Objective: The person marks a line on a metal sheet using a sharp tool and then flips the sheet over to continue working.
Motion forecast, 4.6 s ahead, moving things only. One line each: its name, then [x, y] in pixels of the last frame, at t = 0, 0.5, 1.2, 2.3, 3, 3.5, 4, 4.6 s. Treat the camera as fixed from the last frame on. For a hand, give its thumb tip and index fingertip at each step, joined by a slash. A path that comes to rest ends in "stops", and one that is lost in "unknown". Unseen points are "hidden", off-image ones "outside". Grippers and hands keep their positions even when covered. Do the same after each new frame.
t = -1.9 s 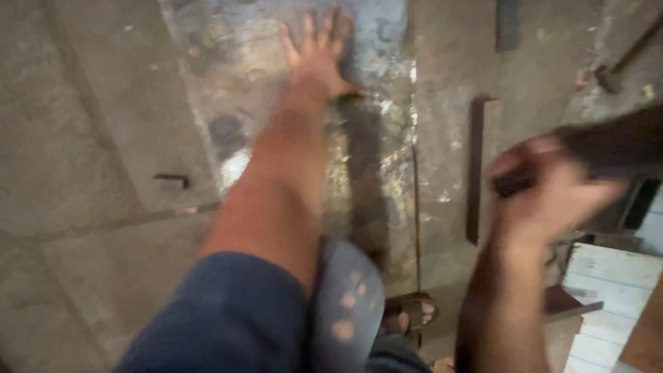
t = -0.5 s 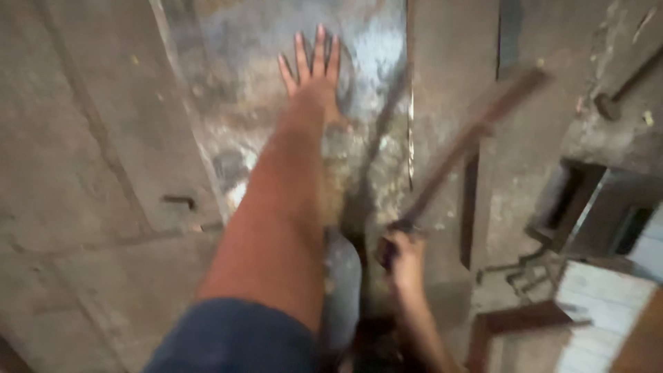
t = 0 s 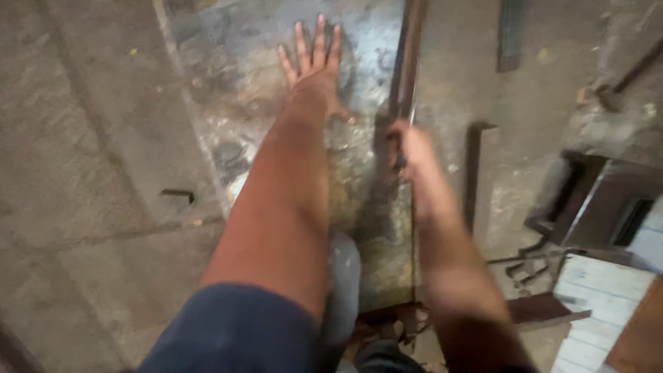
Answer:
long rusty flat metal bar: [408, 67] [655, 65] outside [371, 135] [423, 274] [433, 127] [394, 87] [577, 152]
left hand: [348, 125]/[331, 29] [355, 123]/[340, 19] [351, 119]/[335, 18] [355, 126]/[341, 27] [349, 106]/[327, 12] [331, 177]/[341, 136] [334, 212]/[329, 163] [338, 232]/[305, 176]
right hand: [405, 126]/[402, 133] [564, 89]/[534, 90] [540, 20]/[513, 26] [369, 196]/[370, 202] [436, 327]/[435, 328] [416, 213]/[420, 215] [390, 145]/[396, 145] [453, 202]/[458, 198]

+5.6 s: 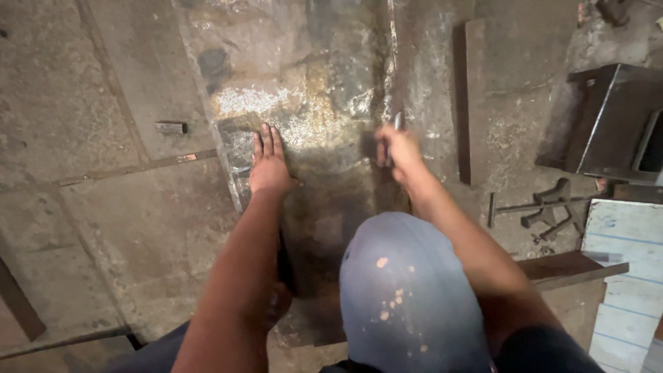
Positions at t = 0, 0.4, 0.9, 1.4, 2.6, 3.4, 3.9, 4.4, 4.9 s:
long rusty flat metal bar: [397, 78] [386, 125] [374, 127] [385, 144] [431, 105] [524, 112] [383, 96] [420, 93] [368, 116]
left hand: [302, 186]/[270, 126] [300, 180]/[271, 124] [300, 185]/[270, 126] [310, 170]/[295, 119] [348, 191]/[311, 126] [339, 187]/[314, 131] [341, 194]/[311, 131] [343, 198]/[313, 135] [336, 193]/[310, 136]
right hand: [382, 132]/[383, 136] [382, 201]/[383, 200] [373, 182]/[375, 188] [385, 203]/[391, 210] [430, 183]/[437, 188] [458, 181]/[458, 181] [406, 179]/[419, 169] [414, 164]/[415, 165] [391, 192]/[395, 189]

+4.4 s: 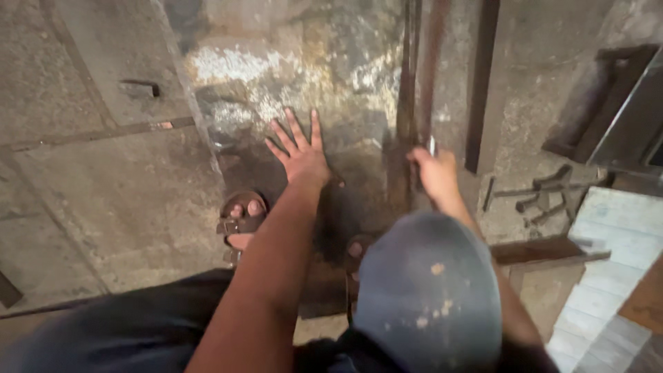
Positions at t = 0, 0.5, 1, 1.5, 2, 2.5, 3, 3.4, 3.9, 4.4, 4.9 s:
long rusty flat metal bar: [433, 67] [370, 89] [368, 129] [364, 133] [371, 150] [478, 114] [449, 120] [576, 131] [528, 111] [429, 96] [556, 124]
left hand: [342, 181]/[310, 111] [334, 176]/[307, 113] [335, 175]/[308, 110] [343, 177]/[311, 102] [342, 166]/[302, 85] [345, 159]/[303, 85] [340, 167]/[306, 91] [344, 167]/[310, 91] [343, 170]/[310, 94] stops
right hand: [420, 147]/[421, 148] [392, 174]/[396, 171] [366, 201]/[366, 201] [369, 194]/[368, 196] [378, 207]/[378, 208] [451, 184]/[457, 191] [438, 194]/[439, 205] [506, 185]/[504, 190] [478, 171]/[477, 178] [440, 160]/[452, 164] [477, 145]/[485, 143]

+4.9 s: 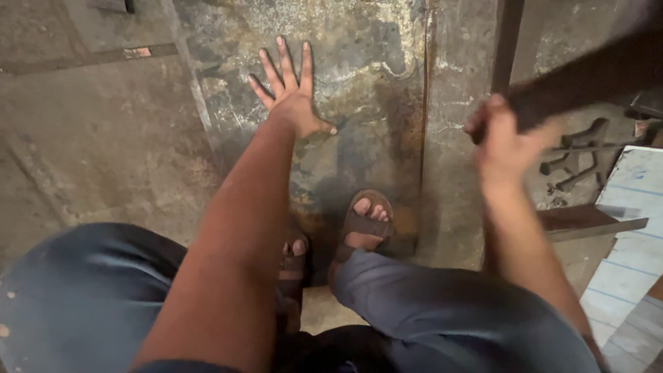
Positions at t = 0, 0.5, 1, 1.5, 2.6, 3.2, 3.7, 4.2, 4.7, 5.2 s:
long rusty flat metal bar: [580, 85] [593, 101] [500, 47] [445, 22] [588, 24] [513, 31] [460, 42] [450, 33] [394, 113] [399, 92]
left hand: [335, 134]/[303, 41] [336, 136]/[305, 43] [335, 133]/[304, 41] [335, 136]/[305, 42] [333, 131]/[302, 38] [334, 128]/[305, 33] [332, 127]/[304, 32] [329, 123]/[302, 27] [332, 124]/[299, 25] [328, 123]/[293, 25]
right hand: [485, 108]/[494, 106] [515, 148]/[519, 154] [459, 127]/[462, 129] [438, 92]/[459, 78] [485, 84]/[491, 87] [461, 119]/[475, 117] [452, 136]/[458, 137] [453, 122]/[459, 125] [404, 180]/[408, 179] [408, 167]/[421, 166]

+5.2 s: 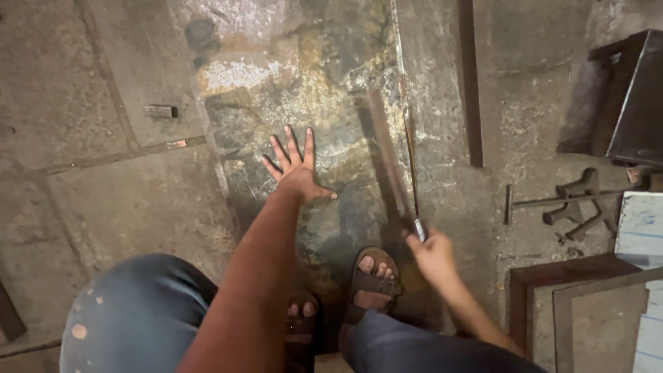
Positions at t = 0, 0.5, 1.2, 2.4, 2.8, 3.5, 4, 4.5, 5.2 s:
long rusty flat metal bar: [395, 171] [429, 69] [396, 46] [440, 20] [435, 27] [428, 48] [393, 247] [472, 310] [417, 252]
left hand: [335, 198]/[306, 127] [336, 200]/[310, 127] [337, 199]/[311, 127] [338, 195]/[313, 122] [337, 195]/[312, 121] [336, 193]/[313, 120] [334, 207]/[303, 139] [357, 168]/[285, 130] [364, 163]/[292, 118]
right hand: [408, 234]/[420, 233] [441, 129]/[451, 133] [407, 125]/[418, 121] [439, 67]/[438, 76] [428, 69]/[430, 76] [421, 110]/[418, 118] [403, 312]/[404, 310] outside [404, 313]/[417, 322]

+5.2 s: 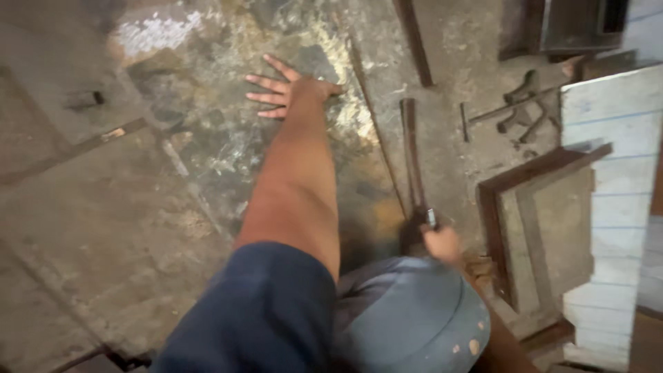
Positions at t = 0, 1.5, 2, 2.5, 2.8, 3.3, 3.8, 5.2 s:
long rusty flat metal bar: [415, 171] [425, 148] [426, 123] [377, 104] [549, 125] [403, 115] [447, 82] [356, 169]
left hand: [340, 85]/[256, 58] [255, 231]/[213, 202] [297, 216]/[303, 146] [302, 210]/[305, 143] [303, 208]/[299, 136] [311, 201]/[256, 146] stops
right hand: [421, 229]/[434, 233] [435, 199]/[449, 202] [422, 188]/[426, 197] [380, 163]/[384, 165] [493, 141]/[496, 129] [393, 178]/[396, 187] [420, 113]/[426, 104] [372, 230]/[379, 237]

